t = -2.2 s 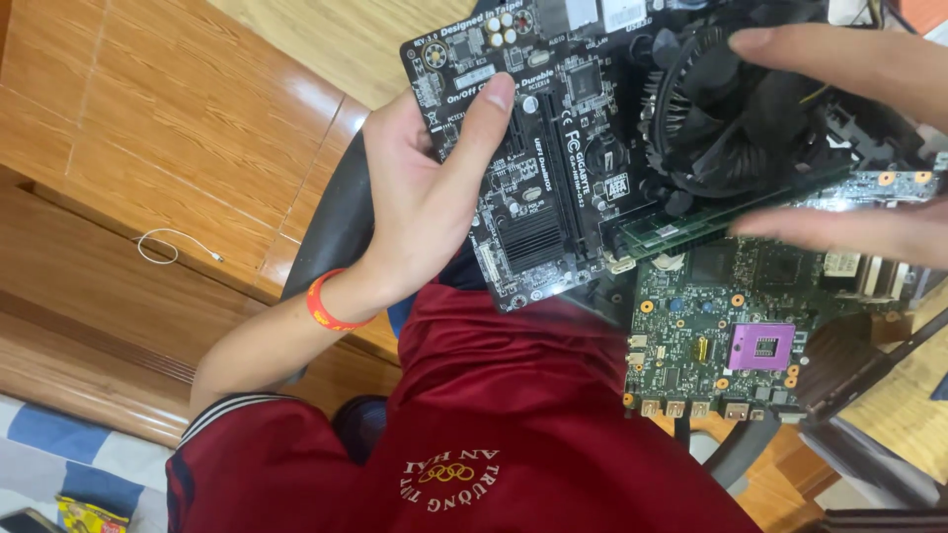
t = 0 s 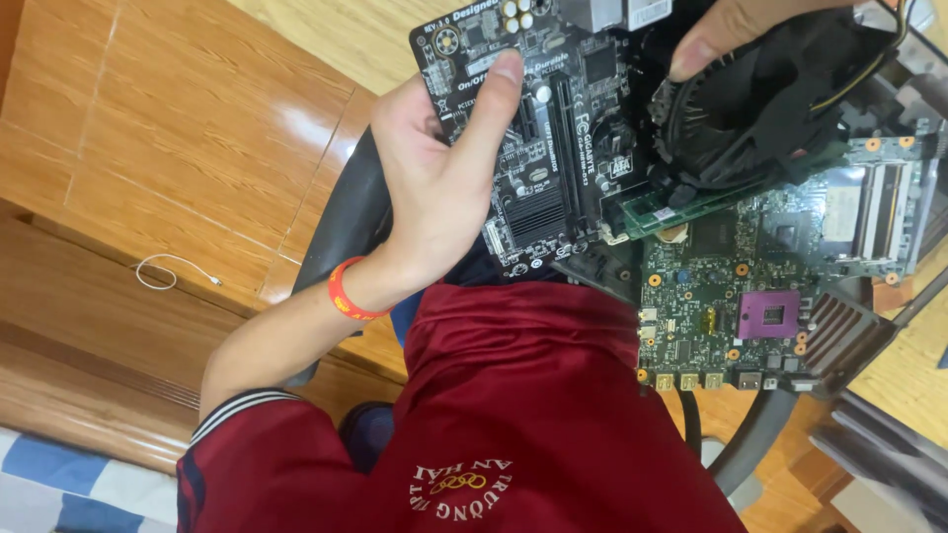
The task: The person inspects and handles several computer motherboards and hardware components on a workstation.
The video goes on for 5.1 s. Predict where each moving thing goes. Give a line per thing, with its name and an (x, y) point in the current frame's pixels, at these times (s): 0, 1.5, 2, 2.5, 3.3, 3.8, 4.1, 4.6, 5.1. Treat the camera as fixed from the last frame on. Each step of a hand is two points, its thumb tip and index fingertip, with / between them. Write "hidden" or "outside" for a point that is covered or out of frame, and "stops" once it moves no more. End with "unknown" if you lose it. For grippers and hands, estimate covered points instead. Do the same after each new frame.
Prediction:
CPU cooler with black fan: hidden hidden hidden hidden (751, 83) (747, 95) (771, 63) (768, 64) (794, 61)
left hand: (508, 71)/(523, 107) (533, 83)/(537, 120) (549, 95)/(551, 112) (531, 91)/(537, 123) (533, 81)/(540, 116) (531, 80)/(536, 120) (513, 61)/(521, 106) (518, 57)/(524, 99) (533, 56)/(530, 110)

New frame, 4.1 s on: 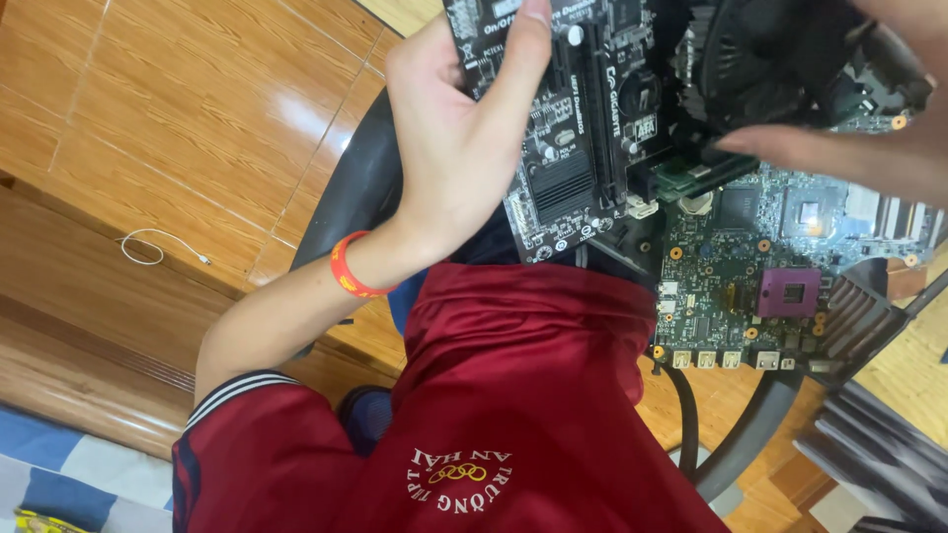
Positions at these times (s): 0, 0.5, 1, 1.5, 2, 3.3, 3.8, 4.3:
black Gigabyte desktop motherboard: (655, 71) (658, 66) (660, 61) (654, 53) (648, 59) (674, 61) (693, 76) (681, 82)
CPU cooler with black fan: (785, 52) (783, 52) (807, 52) (821, 49) (804, 50) (802, 52) (807, 88) (792, 98)
left hand: (540, 15)/(545, 67) (546, 10)/(549, 59) (565, 6)/(557, 68) (566, 4)/(560, 63) (561, 9)/(558, 54) outside/(522, 31) outside/(548, 17) outside/(540, 28)
right hand: (736, 145)/(736, 127) (732, 156)/(731, 154) (753, 161)/(751, 160) (767, 165)/(757, 173) (747, 155)/(733, 176) unknown

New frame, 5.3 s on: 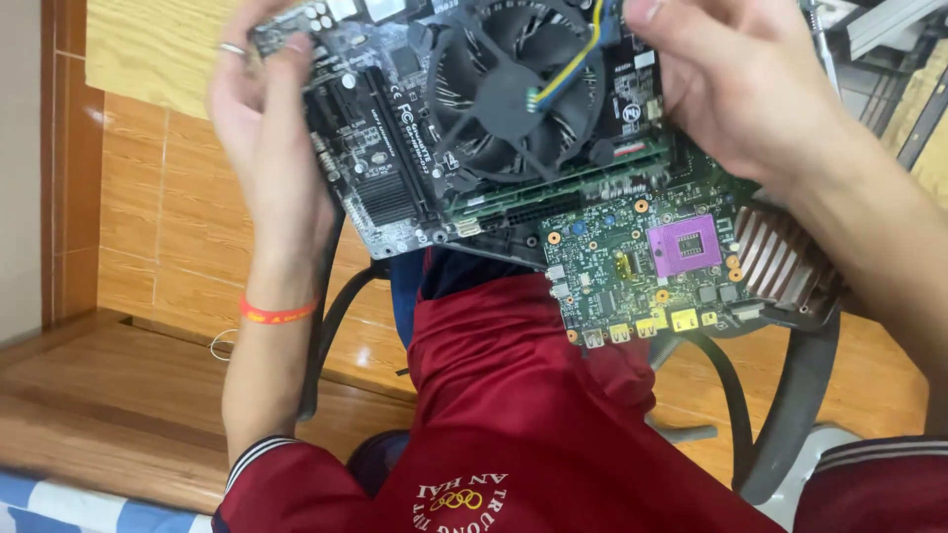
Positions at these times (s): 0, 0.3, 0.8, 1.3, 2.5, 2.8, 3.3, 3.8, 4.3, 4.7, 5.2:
black Gigabyte desktop motherboard: (462, 111) (473, 108) (490, 131) (479, 143) (476, 146) (481, 144) (495, 145) (494, 150) (474, 130) (456, 120) (459, 120)
CPU cooler with black fan: (511, 96) (476, 103) (469, 145) (455, 162) (452, 161) (453, 159) (465, 163) (464, 171) (509, 132) (520, 119) (525, 119)
left hand: (295, 44)/(295, 36) (256, 69)/outside (537, 160)/(494, 93) (518, 155)/(478, 120) (498, 175)/(467, 118) (491, 172)/(482, 118) (507, 163)/(506, 122) (525, 155)/(505, 134) (558, 154)/(535, 98) (551, 178)/(519, 79) (555, 171)/(534, 82)
right hand: (648, 20)/(634, 14) (639, 44)/outside (591, 176)/(632, 9) (572, 190)/(609, 33) (561, 188)/(608, 27) (562, 198)/(615, 44) (561, 204)/(631, 46) (561, 220)/(625, 58) (581, 147)/(616, 60) (577, 99)/outside (569, 90)/outside

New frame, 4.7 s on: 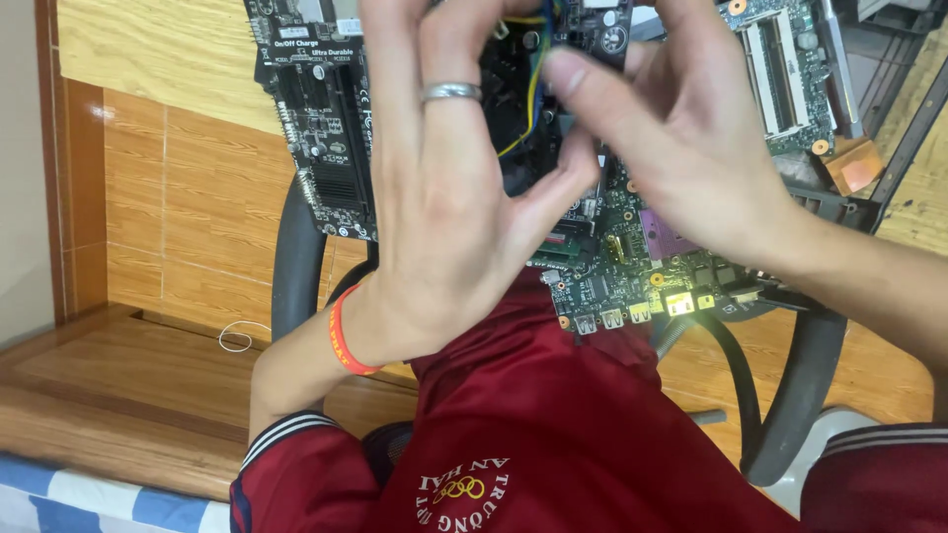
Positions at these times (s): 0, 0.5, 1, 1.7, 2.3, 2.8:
black Gigabyte desktop motherboard: (441, 101) (444, 101) (435, 100) (431, 96) (440, 134) (471, 169)
CPU cooler with black fan: (504, 96) (510, 97) (524, 93) (479, 126) hidden hidden
left hand: (540, 157)/(497, 53) (545, 149)/(511, 54) (550, 134)/(531, 24) (283, 72)/outside (235, 262)/(56, 177) (383, 320)/(341, 336)
right hand: (563, 74)/outside (555, 66)/outside (554, 54)/outside (574, 52)/(599, 7) (669, 125)/(619, 75) (663, 197)/(637, 165)

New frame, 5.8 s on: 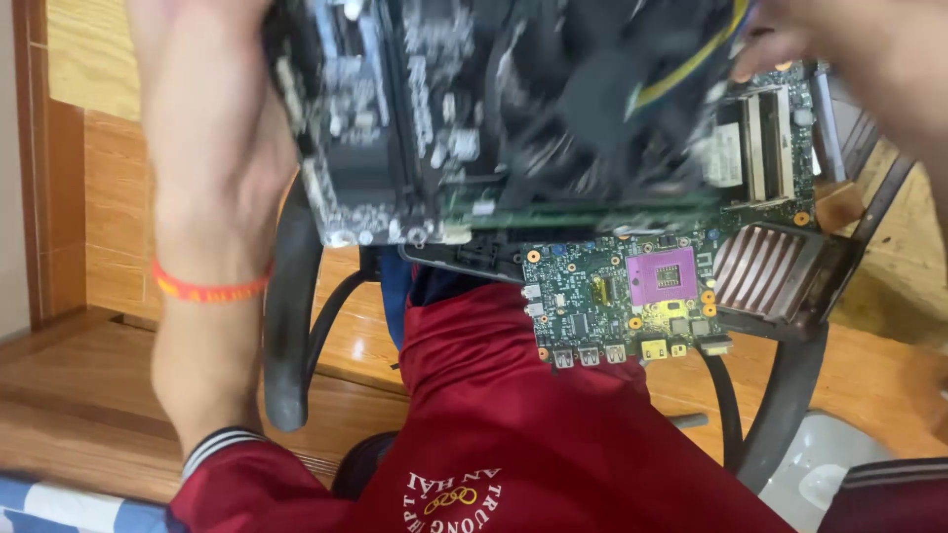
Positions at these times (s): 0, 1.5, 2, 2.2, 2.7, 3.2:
black Gigabyte desktop motherboard: hidden (407, 103) (420, 118) (423, 117) (398, 105) (398, 105)
CPU cooler with black fan: hidden (472, 104) (484, 114) (488, 113) (480, 106) (481, 85)
green laptop motherboard with purple socket: (659, 230) hidden hidden hidden (838, 14) (838, 14)

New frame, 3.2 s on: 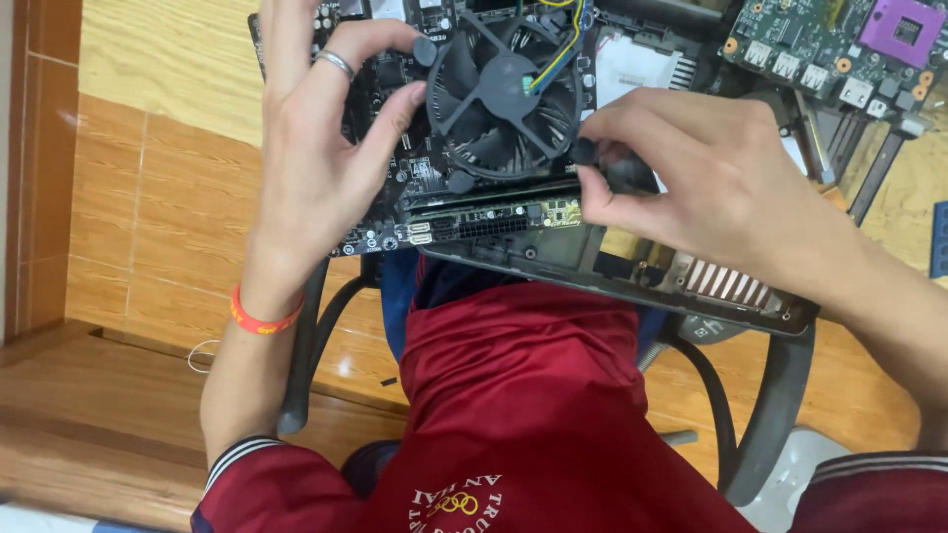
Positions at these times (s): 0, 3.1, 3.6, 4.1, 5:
CPU cooler with black fan: (505, 92) (573, 150) (580, 145) (576, 136) (567, 131)
left hand: (420, 90)/(398, 52) (609, 144)/(620, 51) (587, 129)/(597, 82) (567, 100)/(575, 61) (538, 75)/(547, 36)

